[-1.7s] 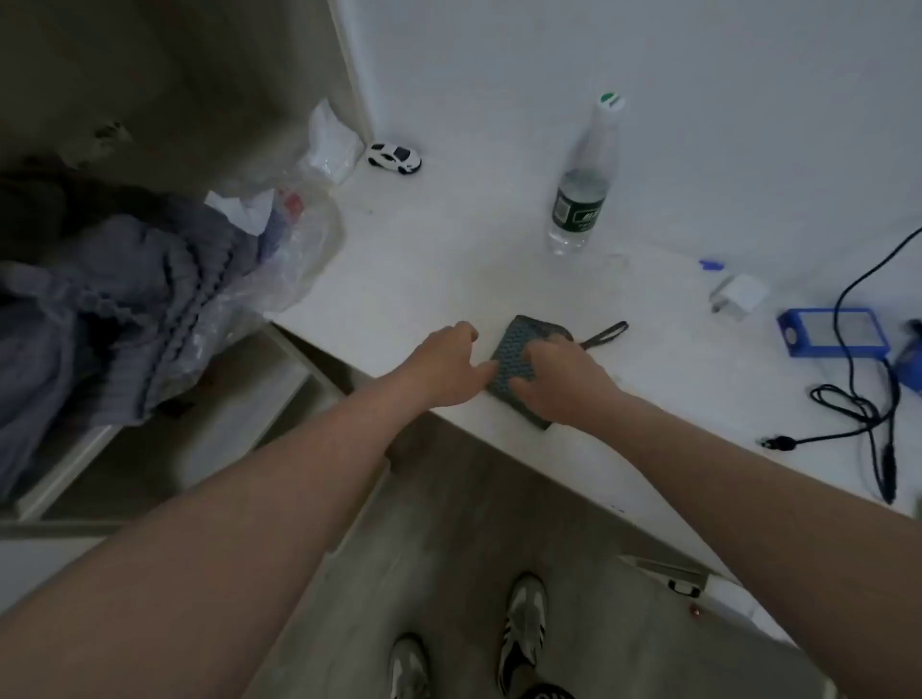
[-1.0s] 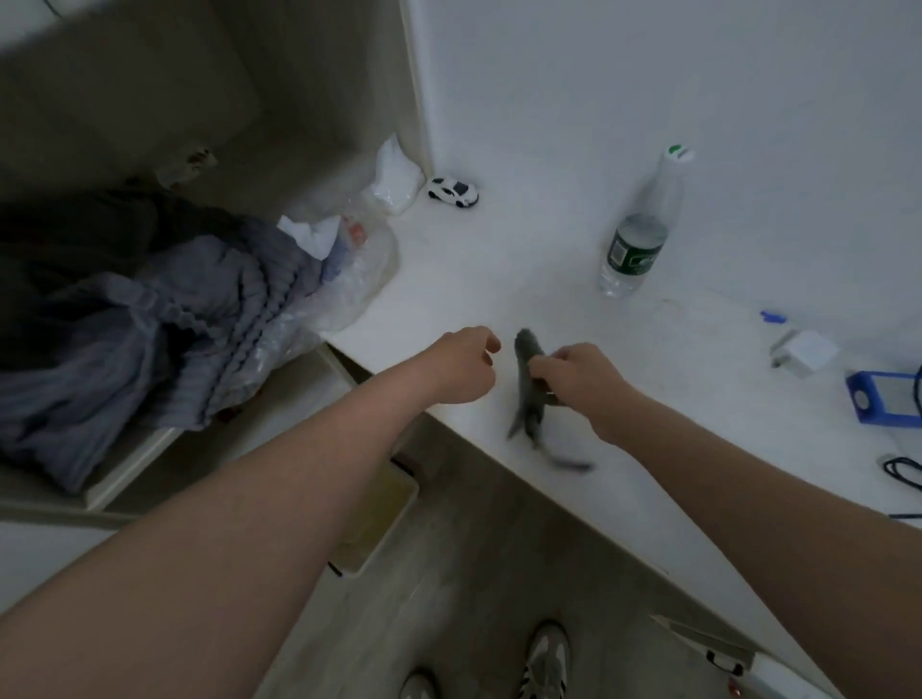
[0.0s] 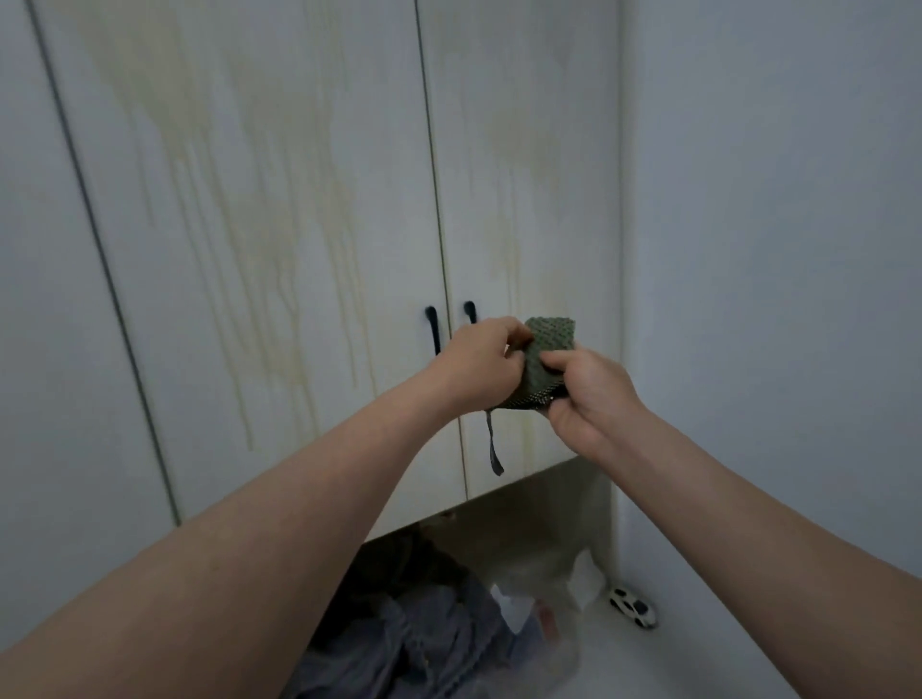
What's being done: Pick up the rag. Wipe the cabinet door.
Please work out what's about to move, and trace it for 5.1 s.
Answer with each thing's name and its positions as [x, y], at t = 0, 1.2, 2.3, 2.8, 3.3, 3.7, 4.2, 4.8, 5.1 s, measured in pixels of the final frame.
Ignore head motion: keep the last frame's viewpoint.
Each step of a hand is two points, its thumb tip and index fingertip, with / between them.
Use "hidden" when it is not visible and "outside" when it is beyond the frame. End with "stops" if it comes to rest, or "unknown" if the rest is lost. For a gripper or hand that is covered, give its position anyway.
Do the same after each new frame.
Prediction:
dark green rag with loop: [543, 360] [413, 44] [445, 124] outside outside outside outside outside [594, 0]
left hand: [519, 348]/[532, 331] [329, 78]/[327, 48] [398, 94]/[388, 56] [393, 28]/outside [415, 2]/outside outside outside [424, 1]/outside [423, 2]/outside
right hand: [540, 363]/[526, 336] [374, 34]/[384, 22] [427, 116]/[423, 91] [437, 8]/outside outside outside outside outside outside

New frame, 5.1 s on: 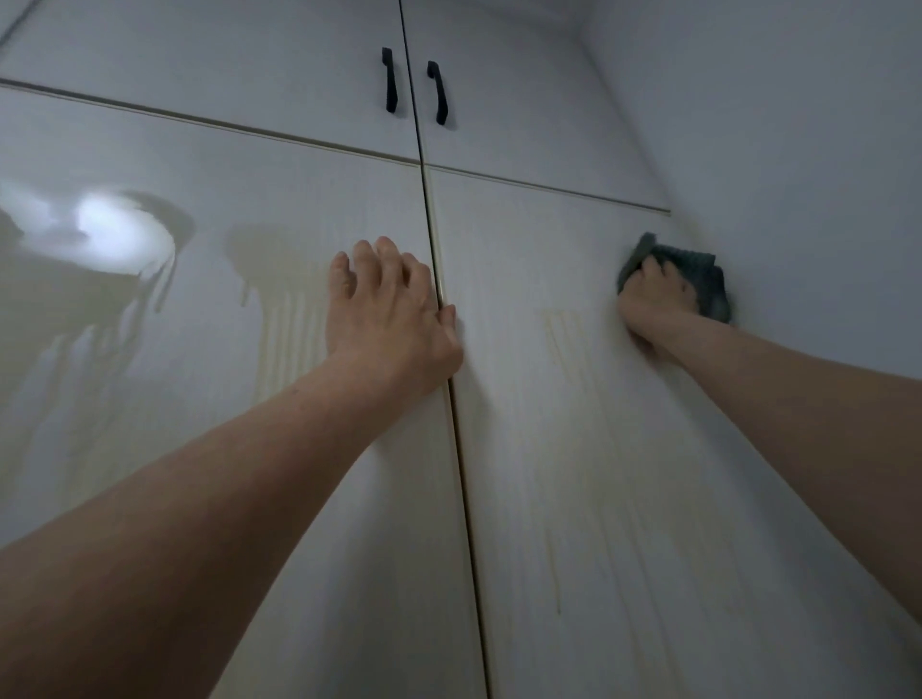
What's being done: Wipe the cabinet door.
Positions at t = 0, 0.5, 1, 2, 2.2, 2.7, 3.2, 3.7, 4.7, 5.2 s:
dark green rag with loop: [674, 280] [681, 279] [647, 292] [685, 351] [677, 369] [730, 384] [690, 356] [388, 254] outside outside
left hand: [446, 304]/[401, 253] [447, 307]/[404, 267] [444, 307]/[402, 262] [471, 341]/[448, 288] [473, 341]/[447, 293] [473, 345]/[450, 294] [474, 343]/[449, 300] [215, 290]/[211, 223] outside outside
right hand: [640, 278]/[651, 264] [649, 283]/[644, 271] [605, 298]/[616, 273] [642, 359]/[652, 326] [631, 377]/[638, 341] [685, 379]/[695, 353] [645, 346]/[658, 322] [348, 254]/[358, 228] outside outside

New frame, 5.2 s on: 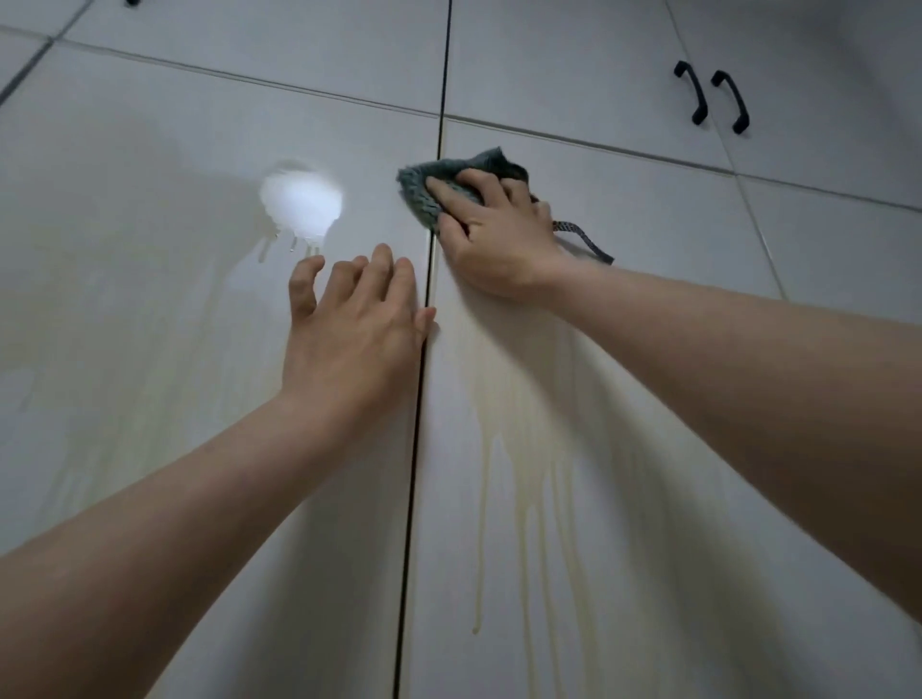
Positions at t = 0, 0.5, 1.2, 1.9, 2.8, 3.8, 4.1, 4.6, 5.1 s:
dark green rag with loop: [464, 193] [574, 283] [604, 268] [398, 216] [201, 236] [166, 212] [87, 200] [173, 150] [66, 156]
left hand: [419, 306]/[400, 269] [390, 324]/[396, 286] [370, 317]/[365, 267] outside outside outside outside outside outside
right hand: [443, 212]/[433, 174] [537, 306]/[527, 258] [571, 280]/[568, 241] [338, 221]/[368, 187] [154, 265]/[157, 210] [112, 228]/[132, 176] [23, 229]/[40, 176] [117, 152]/[160, 119] [12, 173]/[65, 133]

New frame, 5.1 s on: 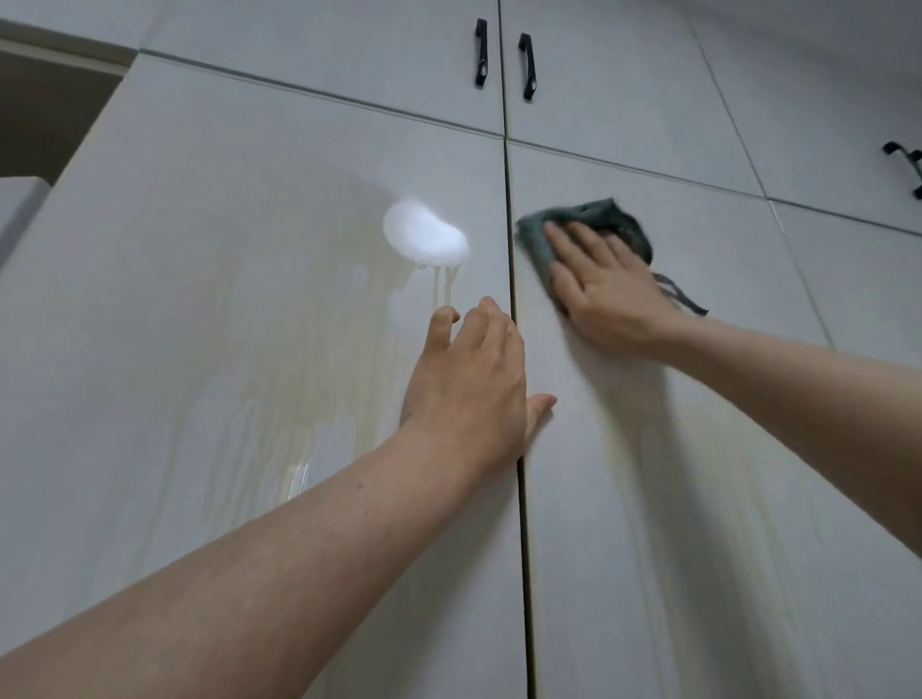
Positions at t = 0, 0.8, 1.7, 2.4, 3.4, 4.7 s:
dark green rag with loop: [583, 248] [547, 226] [378, 220] [390, 160] [269, 206] [226, 420]
left hand: [554, 380]/[508, 299] [428, 316]/[421, 262] [77, 254]/[42, 248] [65, 261]/[48, 241] [1, 329]/[40, 331] outside
right hand: [555, 263]/[550, 223] [492, 233]/[492, 202] [335, 226]/[342, 188] [332, 159]/[357, 130] [200, 223]/[226, 181] [179, 452]/[193, 379]

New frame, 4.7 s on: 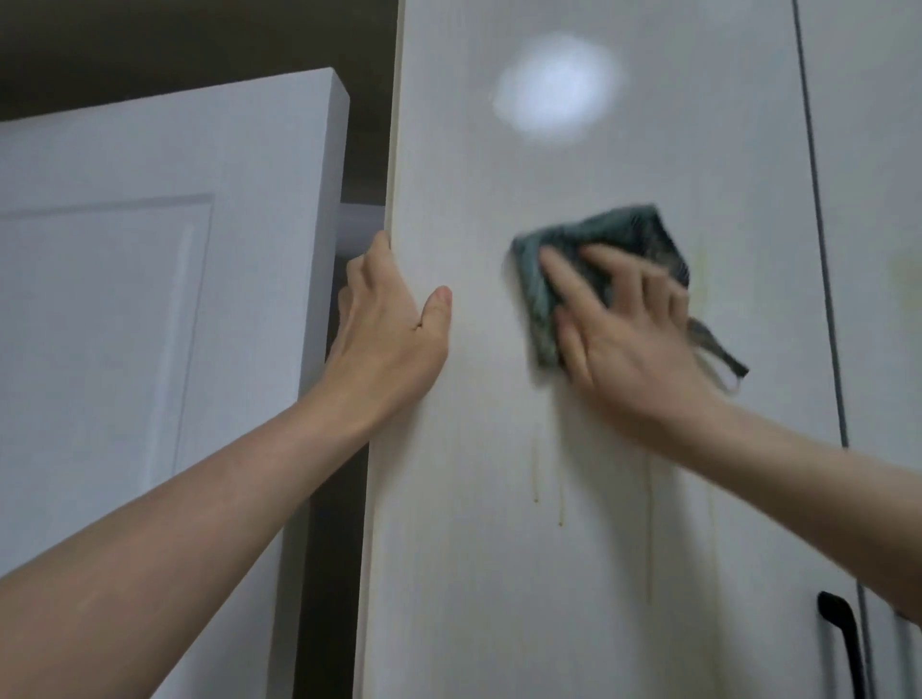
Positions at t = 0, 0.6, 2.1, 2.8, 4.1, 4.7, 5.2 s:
dark green rag with loop: [598, 281] [691, 301] outside outside outside outside outside
left hand: [444, 283]/[389, 232] [531, 286]/[409, 219] [873, 314]/[837, 242] [875, 319]/[816, 251] outside outside outside
right hand: [562, 308]/[556, 249] [658, 330]/[646, 267] outside outside outside outside outside

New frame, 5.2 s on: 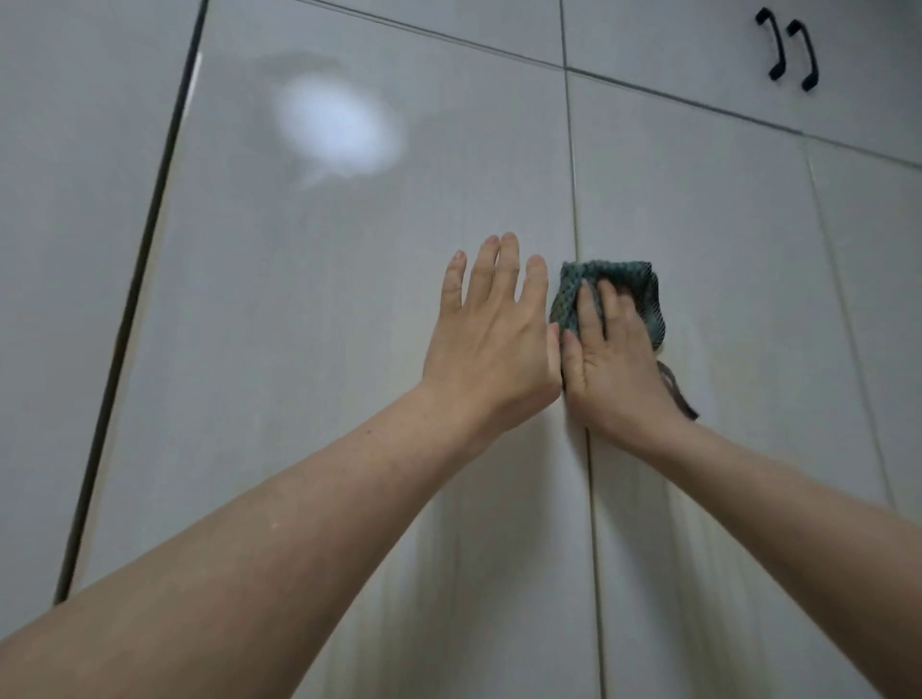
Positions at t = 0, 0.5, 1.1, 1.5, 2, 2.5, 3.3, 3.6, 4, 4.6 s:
dark green rag with loop: [606, 311] [671, 274] [719, 294] [671, 325] [688, 397] [723, 331] [720, 392] [793, 332] [834, 313] [894, 335]
left hand: [549, 319]/[533, 247] [584, 346]/[558, 284] [607, 346]/[559, 289] [611, 348]/[571, 282] [614, 347]/[576, 283] [615, 350]/[572, 282] [689, 349]/[638, 281] [723, 352]/[682, 286] [755, 347]/[713, 279] [835, 358]/[809, 289]
right hand: [568, 334]/[588, 287] [637, 285]/[650, 248] [687, 302]/[702, 268] [640, 342]/[651, 294] [655, 410]/[666, 362] [692, 344]/[703, 307] [707, 415]/[688, 362] [760, 343]/[758, 315] [809, 320]/[805, 285] [878, 338]/[861, 305]

